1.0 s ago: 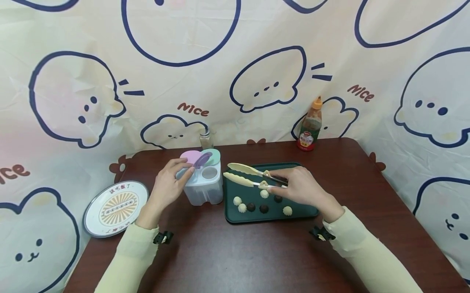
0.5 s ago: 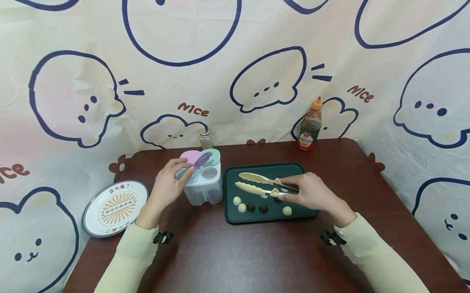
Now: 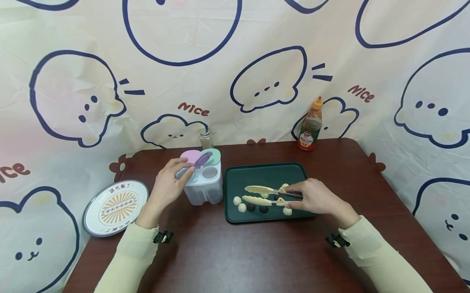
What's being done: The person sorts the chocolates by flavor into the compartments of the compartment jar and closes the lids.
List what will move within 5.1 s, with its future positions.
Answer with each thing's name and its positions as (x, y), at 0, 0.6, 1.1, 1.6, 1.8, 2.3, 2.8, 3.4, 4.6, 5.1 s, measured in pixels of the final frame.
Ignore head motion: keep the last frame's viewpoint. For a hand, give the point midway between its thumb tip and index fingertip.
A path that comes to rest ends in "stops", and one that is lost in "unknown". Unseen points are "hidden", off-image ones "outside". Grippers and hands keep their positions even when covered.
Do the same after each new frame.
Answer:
cream-tipped metal tongs: (283, 196) (285, 202) (284, 204) (283, 203) (284, 203) (284, 198) (280, 188) (272, 178) (248, 175) (249, 176)
dark chocolate ball: (250, 208) (250, 208) (250, 205) (250, 205) (251, 205) (249, 197) (243, 182) (232, 169) (211, 167) hidden
right hand: (280, 199) (280, 204) (278, 205) (278, 205) (279, 205) (279, 200) (276, 190) (267, 181) (243, 178) (244, 178)

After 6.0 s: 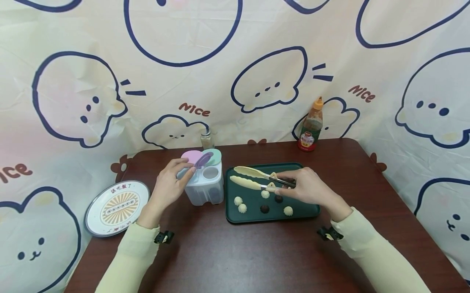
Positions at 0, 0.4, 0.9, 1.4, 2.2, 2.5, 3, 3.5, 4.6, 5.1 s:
cream-tipped metal tongs: (275, 182) (285, 189) (295, 197) (298, 204) (299, 206) (299, 205) (297, 201) (290, 193) (261, 178) (251, 176)
dark chocolate ball: (264, 209) (264, 209) (264, 209) (264, 209) (265, 206) (264, 205) (261, 197) (252, 187) (222, 167) (213, 167)
right hand: (270, 184) (281, 191) (291, 199) (294, 206) (295, 209) (295, 208) (292, 203) (285, 194) (256, 179) (247, 179)

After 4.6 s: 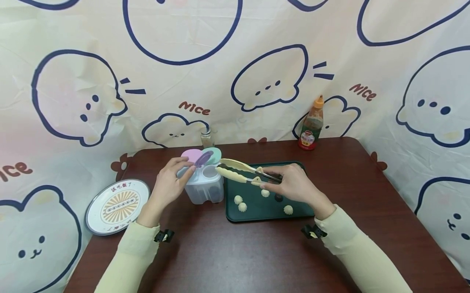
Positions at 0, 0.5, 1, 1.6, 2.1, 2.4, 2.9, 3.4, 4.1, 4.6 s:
cream-tipped metal tongs: (261, 177) (252, 176) (250, 176) (257, 175) (274, 174) (287, 177) (305, 185) (312, 192) (314, 198) (312, 197)
right hand: (256, 178) (247, 178) (245, 178) (253, 177) (270, 177) (283, 179) (301, 187) (307, 195) (309, 201) (308, 200)

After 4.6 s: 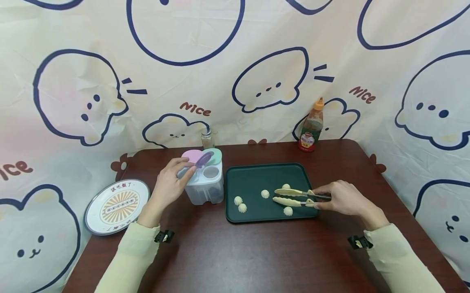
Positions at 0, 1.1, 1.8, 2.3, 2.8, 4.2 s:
cream-tipped metal tongs: (312, 199) (306, 191) (294, 181) (280, 174) (262, 172) (261, 172)
dark chocolate ball: (278, 195) (268, 185) (254, 172) (240, 165) (223, 163) hidden
right hand: (308, 201) (301, 194) (289, 183) (275, 177) (258, 174) (257, 174)

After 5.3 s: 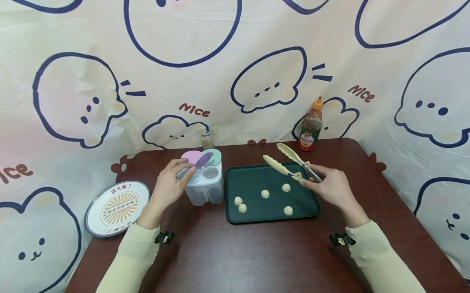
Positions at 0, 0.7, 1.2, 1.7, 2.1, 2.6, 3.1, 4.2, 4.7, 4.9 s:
cream-tipped metal tongs: (304, 173) (324, 171) (336, 174) (338, 178) (340, 182) (338, 185) stops
right hand: (300, 172) (320, 171) (331, 174) (334, 179) (335, 182) (334, 189) (333, 191) (320, 168) (300, 162) (293, 160)

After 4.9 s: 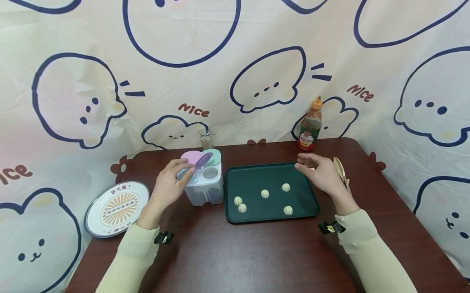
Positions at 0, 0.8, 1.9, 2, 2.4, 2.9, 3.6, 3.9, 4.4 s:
purple flip lid of the compartment jar: (203, 160) (203, 160) (203, 160) (203, 160) (203, 160) (204, 160) (203, 161) (205, 163) (208, 169)
right hand: (292, 160) (260, 160) (225, 158) (223, 157) (215, 157) (206, 156) (206, 157) (208, 158) (211, 164)

